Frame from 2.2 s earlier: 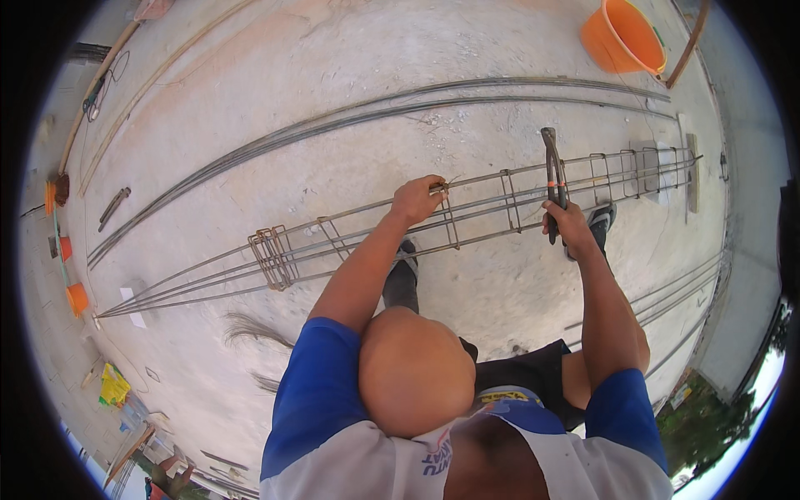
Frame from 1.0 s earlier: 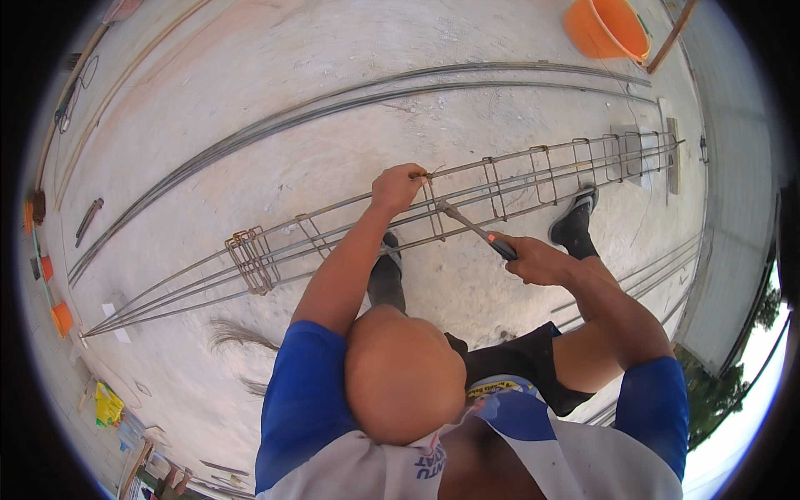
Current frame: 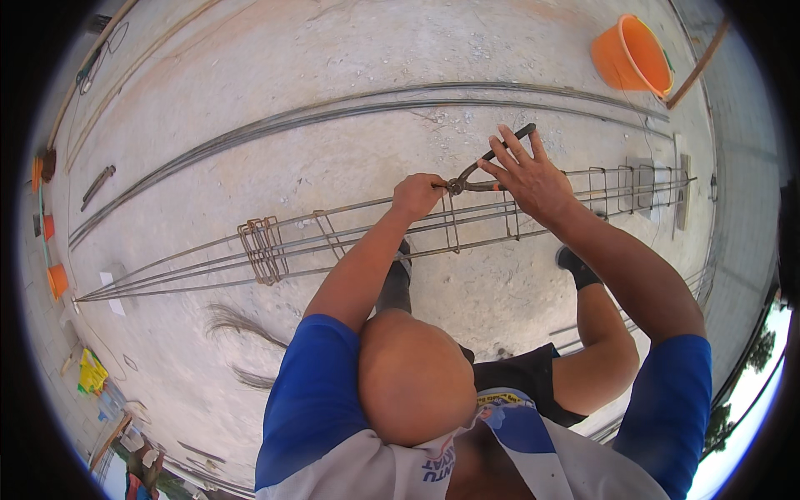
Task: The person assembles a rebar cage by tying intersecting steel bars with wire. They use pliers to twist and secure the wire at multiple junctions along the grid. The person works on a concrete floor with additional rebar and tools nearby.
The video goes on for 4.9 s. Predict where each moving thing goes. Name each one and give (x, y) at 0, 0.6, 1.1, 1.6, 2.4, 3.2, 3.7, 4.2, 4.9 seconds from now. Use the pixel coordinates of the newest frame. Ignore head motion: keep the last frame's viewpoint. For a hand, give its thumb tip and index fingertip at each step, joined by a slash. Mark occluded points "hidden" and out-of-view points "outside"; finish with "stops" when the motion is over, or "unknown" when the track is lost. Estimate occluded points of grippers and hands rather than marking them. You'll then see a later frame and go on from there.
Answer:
long-handled steel pliers: (488, 172) (481, 174) (481, 197) (480, 204) (508, 209) (489, 185) (487, 184) (485, 183) (507, 194)
left hand: (445, 193)/(444, 187) (451, 210)/(445, 187) (452, 210)/(447, 188) (449, 207)/(448, 188) (489, 217)/(483, 180) (524, 186)/(508, 162) (510, 184)/(507, 160) (527, 184)/(513, 159) (479, 186)/(474, 169)
right hand: (511, 179)/(482, 159) (505, 166)/(505, 149) (520, 215)/(518, 218) (514, 225)/(520, 227) (511, 226)/(522, 227) (526, 194)/(523, 187) (508, 174)/(508, 164) (523, 175)/(523, 166) (536, 201)/(544, 203)

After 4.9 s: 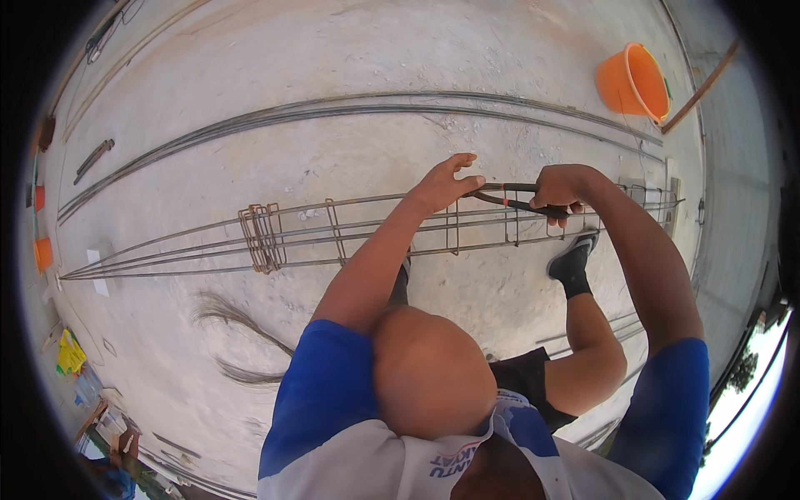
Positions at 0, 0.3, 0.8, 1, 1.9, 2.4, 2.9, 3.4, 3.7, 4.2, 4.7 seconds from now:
long-handled steel pliers: (510, 196) (473, 230) (461, 224) (462, 222) (484, 216) stops
long thin tie wire: hidden hidden hidden hidden hidden (613, 233) (653, 286) (652, 284) (651, 283) (636, 174) (631, 197)
left hand: (483, 187)/(479, 170) (430, 159)/(453, 175) (439, 167)/(452, 179) (434, 168)/(447, 177) (450, 205)/(450, 195) (343, 269)/(341, 260) (299, 205)/(302, 183) (565, 200)/(550, 170) (513, 206)/(501, 183) (513, 224)/(491, 215) (515, 225)/(498, 216)
right hand: (537, 204)/(544, 207) (497, 269)/(486, 252) (488, 287)/(469, 257) (494, 285)/(473, 260) (569, 180)/(546, 185) (608, 237)/(607, 231) (585, 339)/(581, 339) (584, 287)/(582, 287) (600, 279)/(602, 276) (635, 242)/(646, 238) (634, 254)/(632, 254)

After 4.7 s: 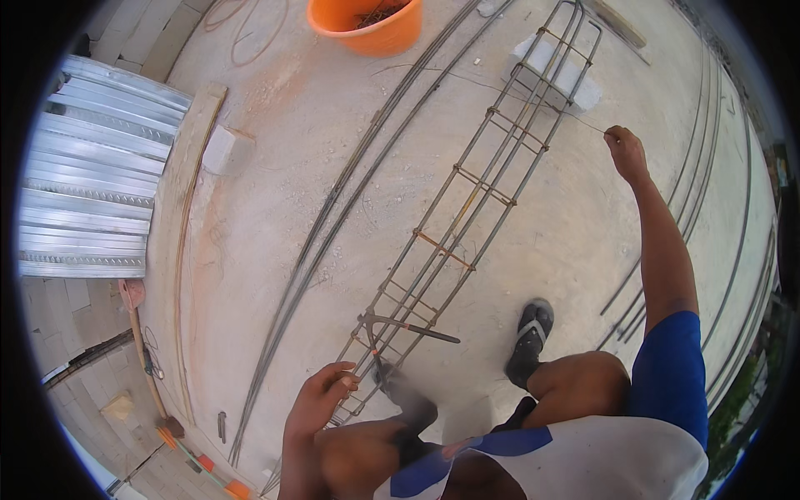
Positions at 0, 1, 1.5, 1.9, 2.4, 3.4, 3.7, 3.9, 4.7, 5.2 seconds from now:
long-handled steel pliers: (390, 335) (390, 335) (390, 335) (390, 335) (390, 335) (316, 419) (325, 428) (323, 451) hidden hidden
long thin tie wire: (525, 95) outside (321, 433) (570, 72) (557, 162) (487, 358) (480, 387) (399, 425) outside outside
left hand: (349, 382)/(352, 368) outside/(267, 497) (289, 497)/(296, 491) (316, 491)/(318, 482) (317, 396)/(309, 375) (321, 427)/(324, 423) (332, 436)/(332, 435) (312, 435)/(305, 430) (355, 461)/(358, 451) (372, 429)/(373, 423)

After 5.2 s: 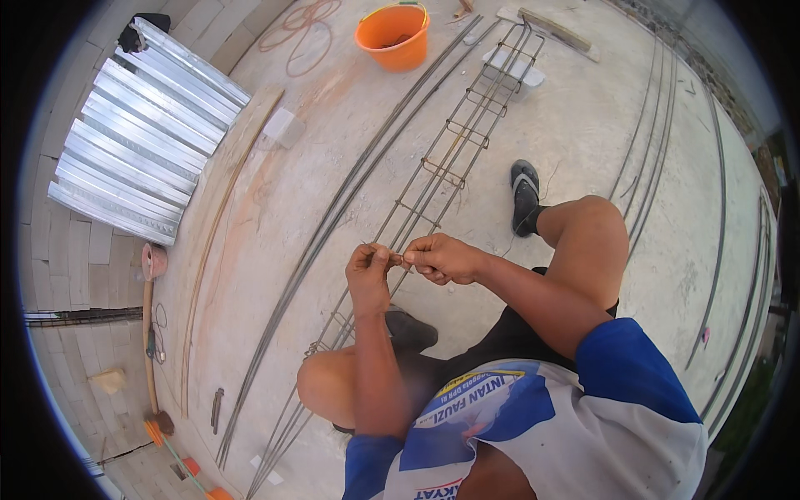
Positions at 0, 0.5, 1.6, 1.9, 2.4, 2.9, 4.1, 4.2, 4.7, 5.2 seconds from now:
long thin tie wire: (444, 231) (496, 266) (495, 243) (498, 247) (495, 248) (493, 249) (487, 235) stops
left hand: (385, 247)/(386, 248) (399, 277)/(389, 274) (402, 269)/(398, 268) (396, 266)/(399, 272) (402, 269)/(405, 271) (397, 269)/(402, 269) (410, 278)/(403, 274) (410, 275)/(404, 272) (401, 273)/(405, 275) (406, 270)/(406, 273)
right hand: (407, 255)/(410, 269) (459, 271)/(446, 269) (419, 272)/(415, 274) (417, 272)/(417, 270) (416, 275)/(419, 274) stops

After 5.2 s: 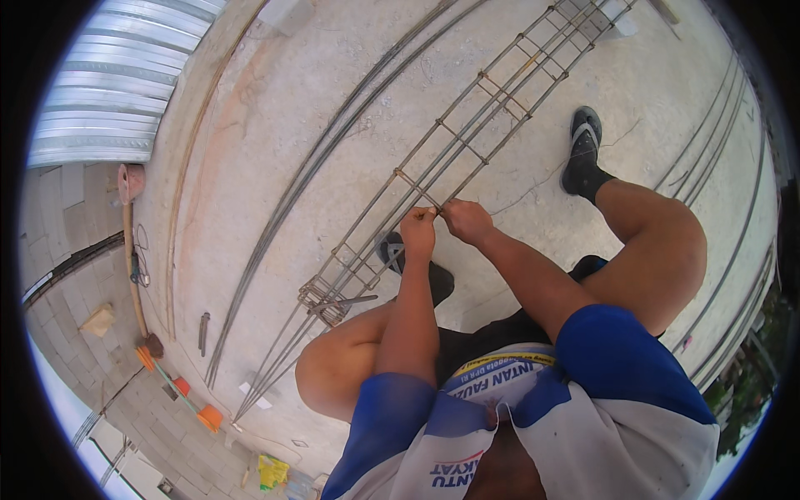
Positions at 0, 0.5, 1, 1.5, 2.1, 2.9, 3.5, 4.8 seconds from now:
long-handled steel pliers: (335, 305) (335, 305) (335, 305) (335, 305) (335, 305) (337, 298) (200, 316) (493, 189)
long thin tie wire: (535, 186) (536, 205) (540, 210) (540, 221) (531, 220) (505, 205) (408, 381) (516, 211)
left hand: (434, 208)/(432, 209) (432, 208)/(434, 212) (444, 207)/(441, 205) (445, 206)/(443, 207) (448, 195)/(438, 195) (345, 319)/(334, 321) (219, 362)/(220, 344) (480, 210)/(479, 212)
right hand: (444, 215)/(450, 214) (440, 220)/(453, 217) (464, 230)/(471, 231) (460, 212)/(468, 212) (457, 221)/(463, 218) (518, 208)/(520, 190) (315, 373)/(259, 258) (527, 214)/(502, 190)

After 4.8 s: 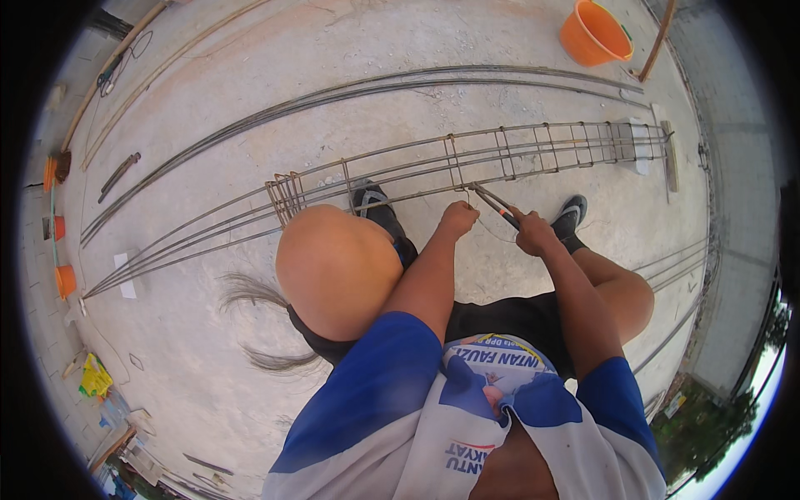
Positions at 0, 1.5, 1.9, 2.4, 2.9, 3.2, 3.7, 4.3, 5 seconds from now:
long-handled steel pliers: (496, 206) (454, 229) (464, 233) (466, 231) (454, 224) (451, 226) (464, 236) (470, 230) (462, 232)
long thin tie wire: (498, 235) (519, 259) (531, 266) (531, 266) (525, 260) (516, 255) (530, 262) stops
left hand: (479, 214)/(472, 217) (451, 186)/(442, 198) (454, 206)/(459, 191) (472, 233)/(476, 229) (451, 183)/(442, 186) (452, 183)/(447, 189) (455, 189)/(442, 189) (476, 206)/(474, 213) (473, 212)/(466, 217)
right hand: (524, 232)/(513, 206) (456, 254)/(458, 257) (467, 249)/(454, 258) (470, 251)/(488, 237) (458, 246)/(468, 245) (458, 241)/(464, 238) (459, 249)/(456, 255) (476, 246)/(492, 240) (465, 242)/(469, 244)

